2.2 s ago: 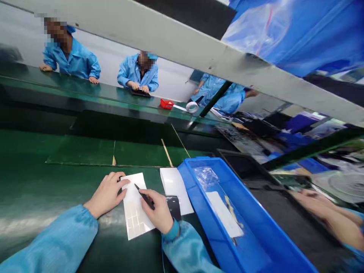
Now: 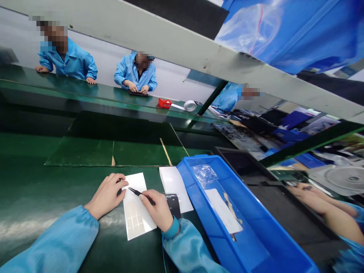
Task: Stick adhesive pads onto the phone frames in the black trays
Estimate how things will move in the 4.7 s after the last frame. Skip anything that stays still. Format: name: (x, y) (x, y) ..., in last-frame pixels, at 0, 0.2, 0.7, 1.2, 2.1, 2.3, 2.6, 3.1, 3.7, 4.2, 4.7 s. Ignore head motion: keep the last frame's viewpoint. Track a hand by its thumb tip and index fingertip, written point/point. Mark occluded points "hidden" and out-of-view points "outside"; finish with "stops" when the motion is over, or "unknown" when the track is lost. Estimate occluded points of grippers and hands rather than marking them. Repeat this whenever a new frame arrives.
black tweezers: (142, 196) (142, 196) (140, 195) (140, 195) (141, 195) (141, 196) (140, 195) (140, 194) (148, 190) (154, 191) (161, 199)
black tray with phone frame: (138, 93) (138, 93) (138, 93) (138, 93) (138, 93) (138, 93) (138, 93) (125, 133) (87, 158) (91, 197) (89, 230)
left hand: (124, 188)/(128, 186) (124, 188)/(128, 187) (124, 187)/(127, 186) (126, 187)/(127, 188) (127, 189)/(127, 188) (127, 189)/(126, 190) (120, 171)/(125, 165) (116, 146)/(114, 144) (59, 169)/(51, 164) (63, 166)/(70, 154) (103, 175)/(111, 168)
right hand: (141, 194)/(140, 197) (141, 194)/(139, 197) (140, 197)/(139, 193) (140, 198)/(138, 193) (140, 195)/(140, 197) (140, 195)/(139, 197) (140, 195)/(138, 196) (140, 195)/(136, 193) (146, 191)/(144, 184) (149, 190)/(152, 186) (154, 194)/(151, 191)

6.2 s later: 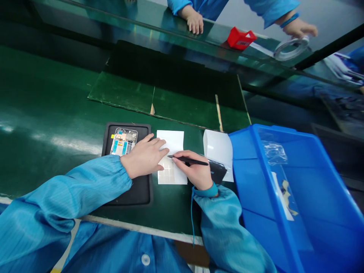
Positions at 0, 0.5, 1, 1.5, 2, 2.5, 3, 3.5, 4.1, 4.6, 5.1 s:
black tweezers: (189, 160) (189, 159) (197, 160) (195, 163) (194, 162) (197, 160) (195, 158) (164, 153) (152, 148) stops
black tray with phone frame: (127, 162) (127, 162) (127, 162) (127, 162) (127, 162) (127, 162) (127, 162) (140, 173) (136, 170) stops
small gray adhesive pad: hidden hidden hidden (171, 160) (170, 159) (171, 157) (169, 155) (141, 155) (132, 149) stops
right hand: (174, 158)/(175, 157) (174, 157)/(176, 156) (180, 158)/(183, 156) (178, 160)/(181, 159) (176, 160)/(180, 158) (179, 158)/(182, 156) (178, 156)/(181, 154) (144, 154)/(151, 153) (137, 149)/(141, 149) stops

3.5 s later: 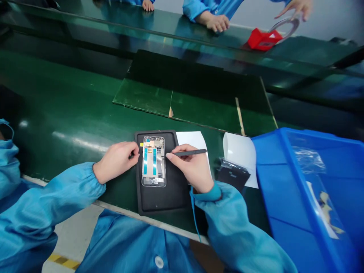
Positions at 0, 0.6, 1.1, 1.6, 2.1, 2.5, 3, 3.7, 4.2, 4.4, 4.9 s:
black tweezers: (187, 153) (173, 148) stops
small gray adhesive pad: (163, 155) (153, 149) stops
left hand: (136, 154)/(134, 156) (142, 144)/(135, 146) (137, 143)/(139, 141) (139, 145)/(140, 144) (139, 146)/(140, 144) (139, 146)/(140, 144) (139, 146)/(140, 144) (139, 146)/(140, 144) (139, 146)/(140, 144) (140, 146)/(140, 144) (145, 153)/(148, 148)
right hand: (166, 153)/(173, 153) (158, 149)/(162, 149) stops

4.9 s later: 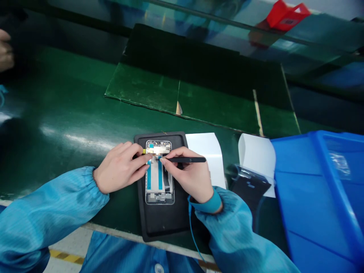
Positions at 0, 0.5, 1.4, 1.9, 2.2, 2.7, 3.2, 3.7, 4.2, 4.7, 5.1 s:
black tweezers: (182, 159) (182, 160) (196, 175) (196, 176) (196, 176) (196, 176) (196, 176) (194, 176) (215, 172) (296, 172) (237, 160)
black tray with phone frame: (163, 184) (163, 184) (163, 184) (163, 184) (163, 184) (163, 184) (163, 184) (162, 183) (97, 157) (57, 131) (57, 131)
white sheet of adhesive pads: (206, 162) (206, 162) (206, 162) (206, 162) (206, 162) (206, 162) (206, 162) (206, 162) (206, 162) (207, 167) (203, 155)
left hand: (147, 164)/(150, 156) (148, 169)/(151, 158) (150, 170)/(153, 164) (148, 171)/(151, 164) (149, 170)/(152, 159) (149, 171)/(148, 167) (148, 169)/(150, 163) (139, 156)/(124, 164) (80, 129)/(70, 136) (189, 161)/(187, 139) (187, 144)/(195, 129)
right hand: (163, 159)/(166, 159) (163, 159)/(167, 159) (173, 172)/(179, 170) (173, 173)/(178, 171) (173, 173)/(179, 171) (172, 173)/(178, 172) (172, 173)/(178, 172) (171, 174)/(176, 171) (191, 168)/(195, 166) (267, 163)/(266, 157) (221, 157)/(219, 155)

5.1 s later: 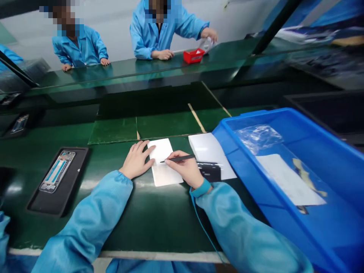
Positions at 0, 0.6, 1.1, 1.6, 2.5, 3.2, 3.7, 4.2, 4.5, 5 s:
black tweezers: (178, 159) (176, 164) (176, 167) (175, 166) (176, 166) (174, 167) (171, 167) stops
right hand: (166, 160)/(169, 159) (164, 164)/(166, 165) stops

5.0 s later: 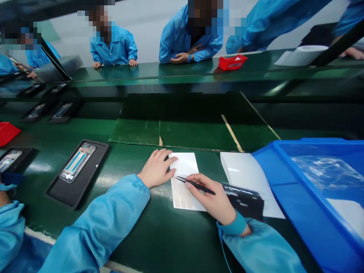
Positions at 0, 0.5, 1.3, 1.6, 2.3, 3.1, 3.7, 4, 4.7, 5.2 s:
left hand: (174, 170)/(177, 160) (174, 170)/(178, 160) (175, 171)/(179, 170) (175, 172)/(180, 172) (175, 172)/(177, 173) (176, 170)/(177, 170) (177, 170)/(178, 168) (176, 169)/(177, 167) (180, 174)/(179, 170) (183, 175)/(181, 170)
right hand: (186, 183)/(187, 181) (188, 183)/(187, 180) (189, 185)/(186, 179) (190, 184)/(186, 178) (189, 185)/(186, 179) (191, 180)/(187, 173) (189, 183)/(185, 173) (191, 180)/(185, 172) (194, 179)/(186, 170) (192, 180)/(186, 174)

